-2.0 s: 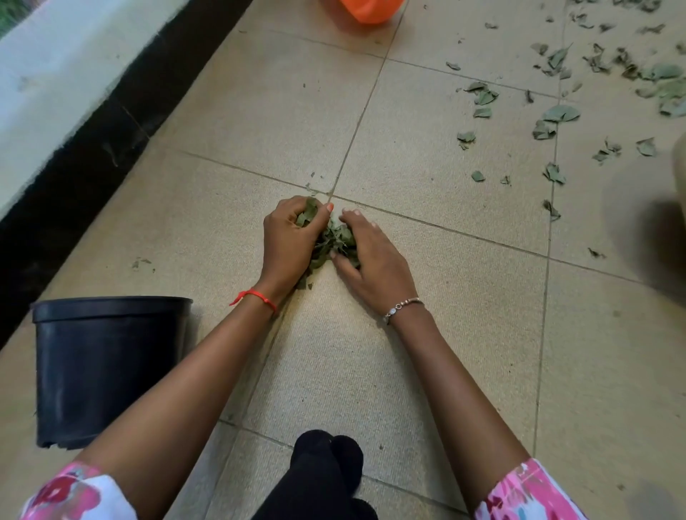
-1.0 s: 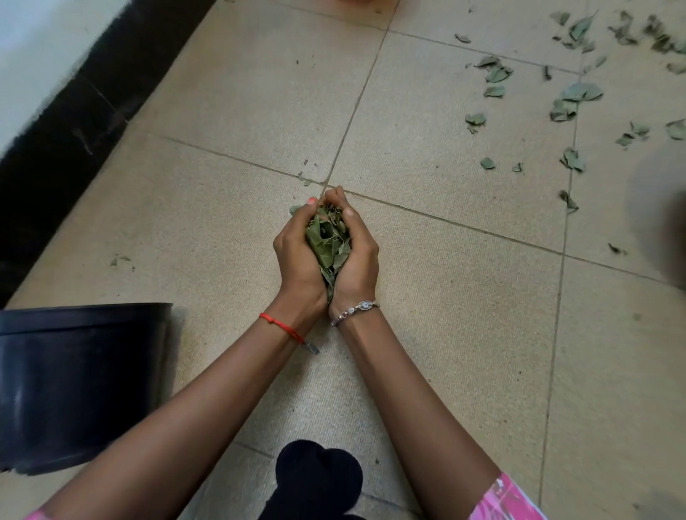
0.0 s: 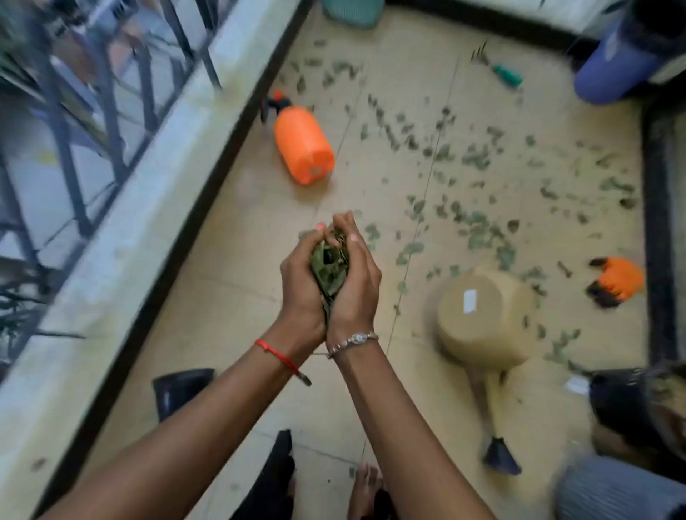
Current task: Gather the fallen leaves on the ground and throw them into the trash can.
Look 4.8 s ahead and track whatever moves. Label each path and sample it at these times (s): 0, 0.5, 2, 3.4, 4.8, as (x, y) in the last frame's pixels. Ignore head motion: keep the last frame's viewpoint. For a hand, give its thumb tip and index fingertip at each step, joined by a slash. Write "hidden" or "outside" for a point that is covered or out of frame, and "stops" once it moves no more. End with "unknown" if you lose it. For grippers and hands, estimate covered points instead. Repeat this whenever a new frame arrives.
bunch of green leaves: (329, 265) hidden outside outside hidden

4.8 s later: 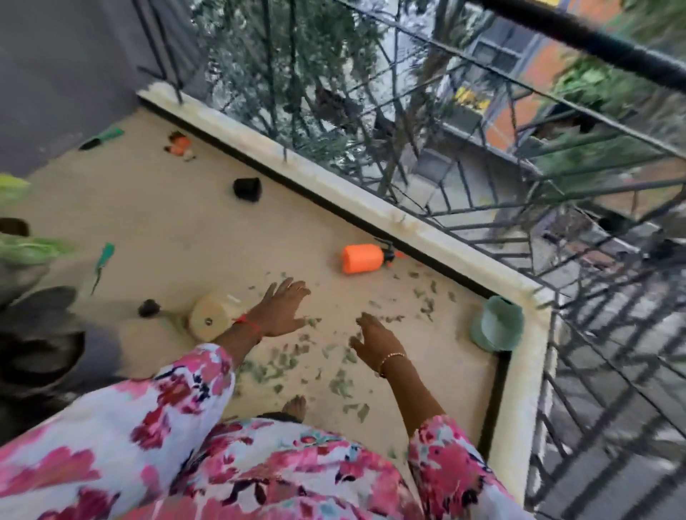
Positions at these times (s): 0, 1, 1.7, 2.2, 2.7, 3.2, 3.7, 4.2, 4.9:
left hand: (306, 316)/(308, 286) (272, 134)/(269, 125) (295, 96)/(314, 91) (252, 134)/(279, 148) (237, 208)/(254, 224) (265, 275)/(288, 283) (272, 288)/(295, 296) (273, 280)/(292, 291) (273, 283)/(289, 291)
right hand: (351, 337)/(357, 315) (298, 137)/(300, 139) (298, 106)/(319, 109) (254, 149)/(269, 167) (237, 226)/(242, 242) (262, 289)/(252, 306) (274, 300)/(271, 318) (276, 302)/(275, 317) (278, 288)/(282, 305)

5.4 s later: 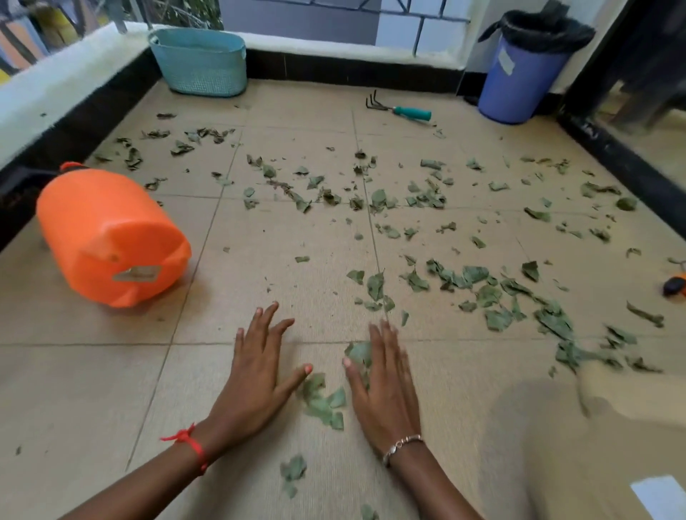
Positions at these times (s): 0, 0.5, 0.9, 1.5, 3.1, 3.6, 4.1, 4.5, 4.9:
bunch of green leaves: (338, 388) (350, 396) (340, 388) (348, 385) (323, 407) (281, 398) (246, 371) (231, 373) (246, 392)
small leaf scraps: hidden hidden hidden hidden hidden hidden (296, 408) (298, 442) (301, 477)
left hand: (310, 367)/(294, 315) (319, 327)/(306, 288) (318, 327)/(316, 297) (330, 385)/(329, 345) (318, 396)/(324, 362) (281, 365)/(298, 351) (230, 336)/(243, 345) (224, 334)/(230, 349) (243, 350)/(248, 366)
right hand: (352, 362)/(377, 314) (329, 296)/(339, 269) (327, 326)/(315, 313) outside/(369, 429) (301, 430)/(330, 371) (269, 398)/(274, 368) (329, 351)/(306, 348) (250, 449)/(255, 386) (318, 493)/(286, 457)

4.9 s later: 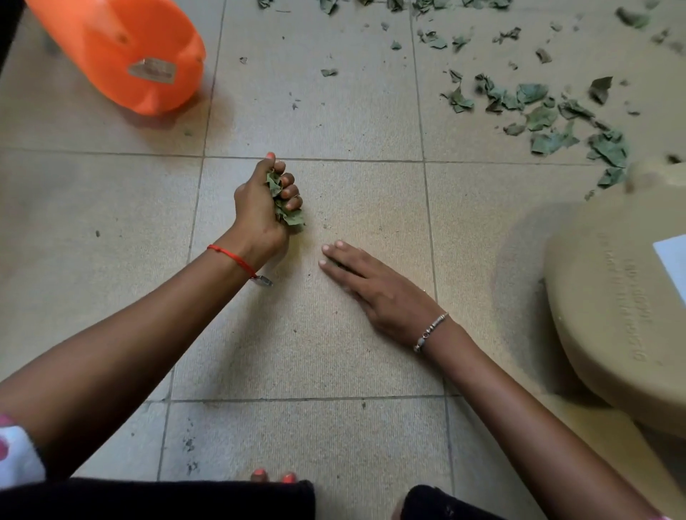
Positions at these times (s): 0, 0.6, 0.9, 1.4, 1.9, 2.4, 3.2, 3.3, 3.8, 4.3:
bunch of green leaves: (282, 202) (294, 211) (306, 215) (361, 243) (335, 226) (381, 297) (396, 314) (395, 312) (385, 305) (383, 307)
small leaf scraps: (337, 261) (378, 235) (401, 220) (462, 288) hidden hidden (515, 403) (512, 400) (514, 398) (510, 386)
left hand: (276, 157)/(282, 169) (292, 165)/(297, 180) (305, 170)/(310, 183) (370, 197)/(370, 212) (341, 181)/(343, 196) (399, 253)/(397, 271) (419, 266)/(416, 285) (417, 265)/(414, 284) (404, 260)/(402, 279) (404, 261)/(401, 279)
right hand: (350, 279)/(322, 252) (364, 270)/(351, 271) (402, 225)/(405, 214) (435, 237)/(462, 270) (369, 267)/(379, 251) (416, 359)/(419, 388) (487, 376)/(487, 371) (487, 374)/(483, 375) (495, 366)/(507, 370) (476, 361)/(481, 353)

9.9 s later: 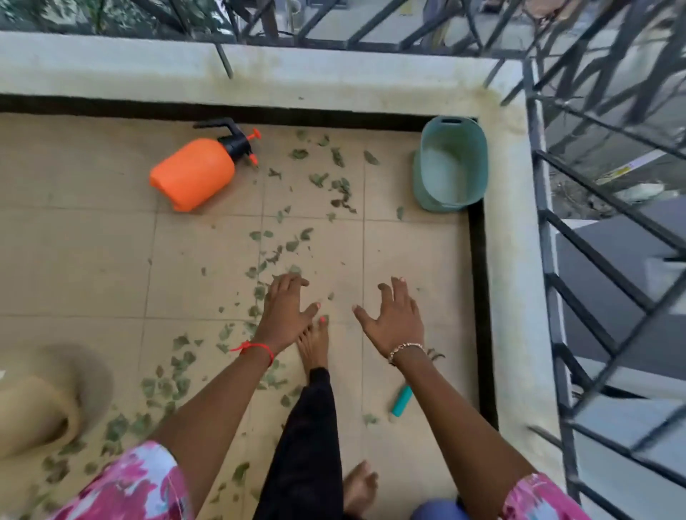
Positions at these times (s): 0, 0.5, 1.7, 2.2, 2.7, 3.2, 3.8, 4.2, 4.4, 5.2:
pile of green and dry leaves: (329, 177) (329, 177) (319, 177) (310, 173) (298, 183) (296, 202) (305, 219) (288, 229) stops
orange spray bottle: (196, 172) (196, 172) (196, 172) (196, 172) (198, 174) (203, 174) (212, 177) stops
left hand: (316, 299)/(307, 280) (317, 245)/(296, 218) (300, 172)/(290, 162) (289, 169)/(274, 155) (278, 178)/(274, 170) (274, 188)/(271, 182) (289, 215)/(289, 200) (274, 209)/(272, 198) (266, 214)/(263, 204) (264, 226)/(257, 212)
right hand: (357, 303)/(382, 279) (344, 217)/(365, 206) (321, 162)/(327, 144) (287, 151)/(285, 135) (284, 163)/(277, 153) (283, 189)/(275, 182) (331, 194)/(341, 179) (280, 213)/(276, 201) (272, 198)/(271, 183) (260, 202)/(254, 187)

